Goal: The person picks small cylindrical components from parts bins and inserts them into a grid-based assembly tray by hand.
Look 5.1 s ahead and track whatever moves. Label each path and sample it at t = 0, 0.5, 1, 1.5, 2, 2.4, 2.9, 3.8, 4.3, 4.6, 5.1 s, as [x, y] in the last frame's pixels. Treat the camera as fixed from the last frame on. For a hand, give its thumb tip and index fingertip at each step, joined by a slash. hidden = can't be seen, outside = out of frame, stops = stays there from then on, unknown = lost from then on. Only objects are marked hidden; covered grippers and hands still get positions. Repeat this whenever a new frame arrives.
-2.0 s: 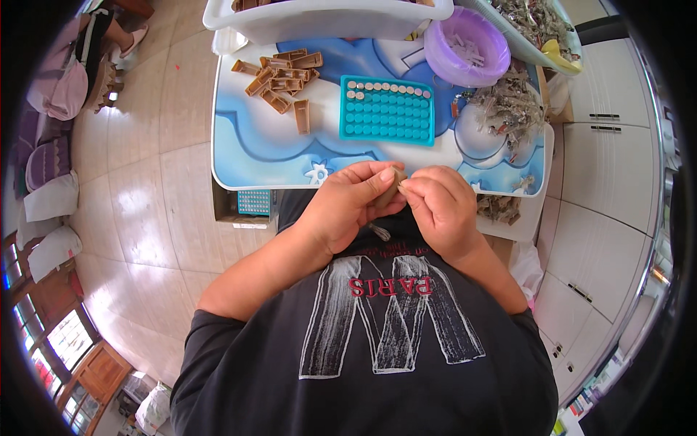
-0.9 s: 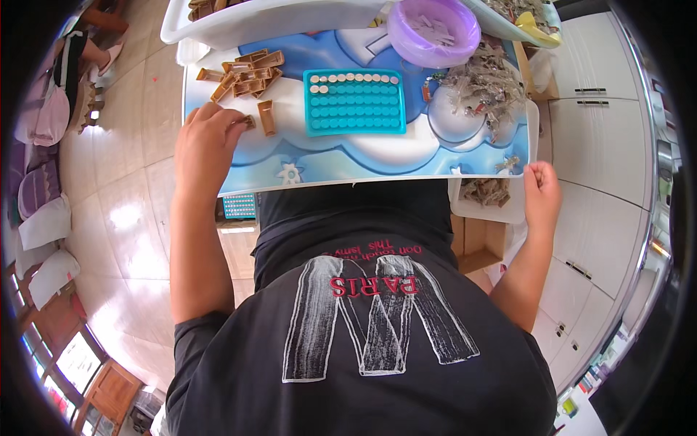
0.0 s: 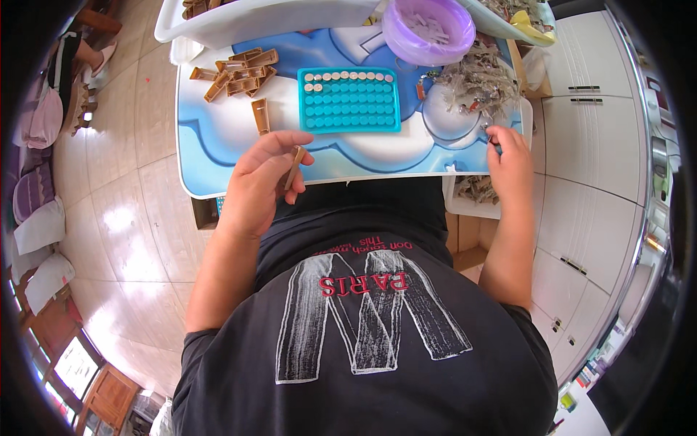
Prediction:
brown plastic half shell: [293, 169] [299, 170] [323, 171] [325, 176] hidden hidden hidden [330, 173] [332, 174] [320, 160] [321, 158]
small LED module with gray cord: [495, 144] [562, 116] [359, 151] [357, 149] [327, 156] [331, 160] [331, 161] [321, 159] [321, 160] [310, 148] [309, 147]
left hand: [288, 157]/[308, 140] [298, 146]/[316, 140] [359, 167]/[358, 150] [361, 179]/[359, 170] [326, 155]/[338, 170] [331, 157]/[338, 172] [325, 152]/[345, 172] [316, 146]/[340, 140] [328, 154]/[341, 142] [312, 143]/[317, 130] [310, 141]/[314, 128]
right hand: [493, 143]/[495, 131] [558, 120]/[561, 112] [379, 151]/[378, 144] [373, 146]/[373, 141] [363, 155]/[361, 140] [360, 160]/[363, 152] [361, 160]/[363, 153] [346, 157]/[349, 151] [343, 157]/[350, 150] [331, 187]/[345, 167] [330, 187]/[337, 173]

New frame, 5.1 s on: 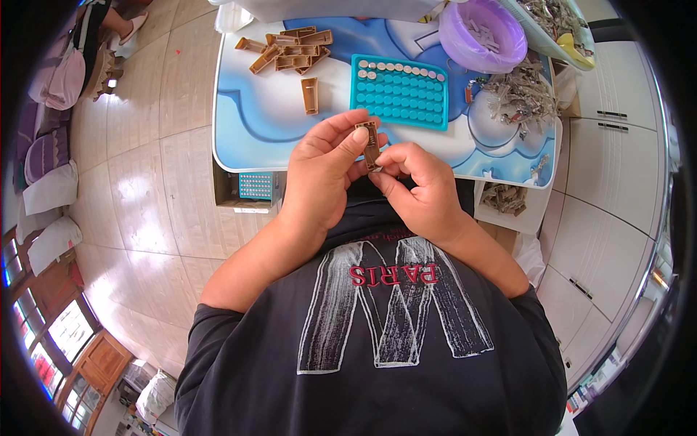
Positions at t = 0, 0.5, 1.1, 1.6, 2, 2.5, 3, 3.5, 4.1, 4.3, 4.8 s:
brown plastic half shell: [370, 146] [375, 157] [354, 140] [350, 129] stops
small LED module with gray cord: [368, 132] [377, 143] [354, 127] [349, 115] [351, 115] [352, 115] [355, 115] [350, 115] stops
silver button battery: [371, 75] [371, 75] [370, 74] [357, 101] [351, 107] [349, 115] [354, 118] [353, 118] [352, 119] hidden hidden
silver button battery: [363, 74] [363, 74] [363, 74] [363, 74] [363, 74] [363, 74] [364, 76] [349, 113] [352, 115] hidden hidden
silver button battery: [363, 64] [363, 64] [363, 64] [363, 64] [363, 64] [363, 64] [363, 64] [363, 64] [359, 76] [353, 108] [350, 112]
left hand: [360, 127]/[364, 115] [367, 138]/[375, 126] [345, 124]/[355, 114] [339, 114]/[348, 105] stops
right hand: [373, 176]/[383, 163] [386, 167]/[392, 148] [381, 83]/[383, 74] [363, 104]/[373, 97] [361, 115]/[367, 105] [362, 120]/[367, 113] [373, 82]/[375, 76] [360, 120]/[363, 111] [369, 81]/[373, 72] [365, 110]/[371, 101] [361, 117]/[363, 109]

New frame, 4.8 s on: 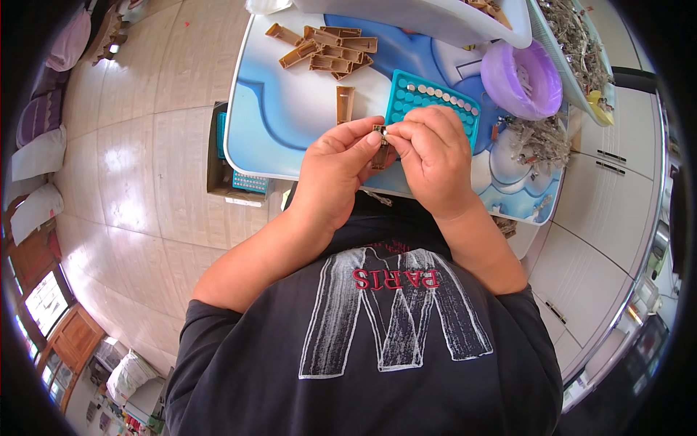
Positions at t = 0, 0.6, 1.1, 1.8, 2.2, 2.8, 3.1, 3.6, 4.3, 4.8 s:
brown plastic half shell: [379, 149] [359, 179] [371, 175] [398, 169] [400, 171] [420, 173] [432, 184] [436, 176] [405, 183] [406, 181]
brown plastic half shell: [345, 105] [345, 105] [388, 155] [417, 172] [409, 172] [425, 172] [430, 180] [439, 173] [411, 185] [412, 182]
small LED module with gray cord: [379, 133] [364, 165] [378, 219] [399, 217] [400, 218] hidden hidden hidden [389, 223] [391, 220]
left hand: [375, 131]/[382, 122] [358, 154]/[367, 153] [370, 143]/[387, 138] [387, 132]/[417, 140] [386, 132]/[417, 137] [423, 177]/[410, 130] [423, 180]/[415, 151] [432, 189]/[425, 174] [413, 158]/[423, 167] [410, 154]/[420, 164]
right hand: [393, 139]/[400, 133] [345, 124]/[350, 88] [376, 187]/[402, 129] [409, 199]/[435, 150] [404, 198]/[423, 145] [425, 177]/[428, 150] [446, 170]/[439, 155] [447, 175]/[444, 158] [553, 200]/[554, 194] [541, 74]/[538, 67]

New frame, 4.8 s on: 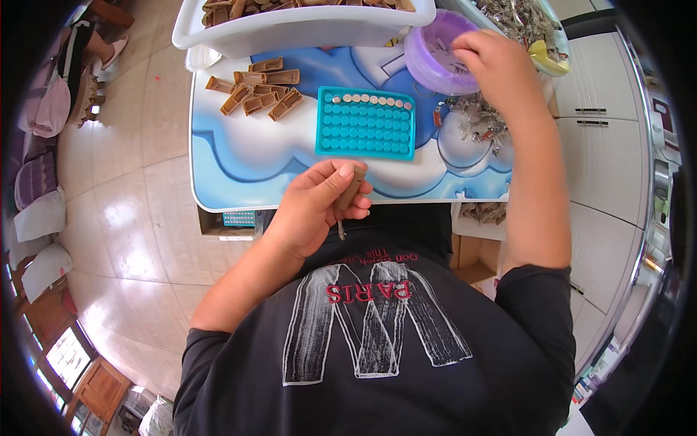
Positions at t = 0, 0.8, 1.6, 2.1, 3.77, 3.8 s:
small LED module with gray cord: [341, 229] [340, 233] [344, 236] [350, 230] stops
small clear plastic tab: hidden hidden [460, 36] [388, 141] [363, 170] [365, 172]
left hand: [343, 164]/[360, 170] [349, 167]/[364, 174] [351, 169]/[370, 171] [331, 155]/[356, 157] [344, 157]/[369, 166] [344, 157]/[370, 163]
right hand: [465, 43]/[461, 36] [441, 50]/[431, 47] [471, 39]/[470, 34] [402, 138]/[397, 129] [372, 171]/[378, 166] [372, 172]/[379, 167]

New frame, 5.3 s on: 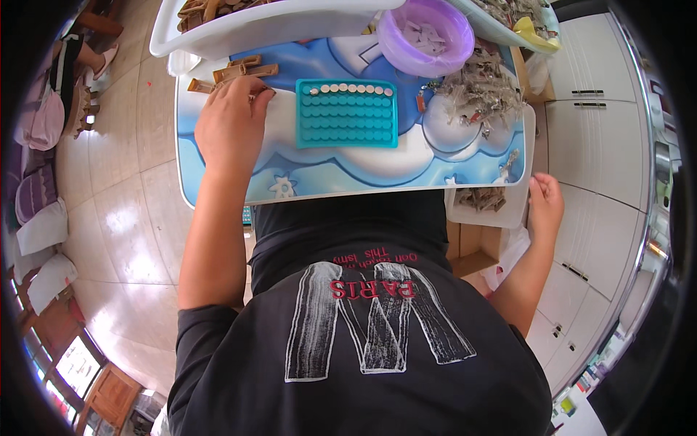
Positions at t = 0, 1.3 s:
brown plastic half shell: [254, 98] [352, 179]
small LED module with gray cord: [509, 165] [402, 200]
left hand: [268, 93]/[257, 89] [377, 170]/[385, 165]
right hand: [530, 180]/[533, 177] [409, 207]/[407, 187]

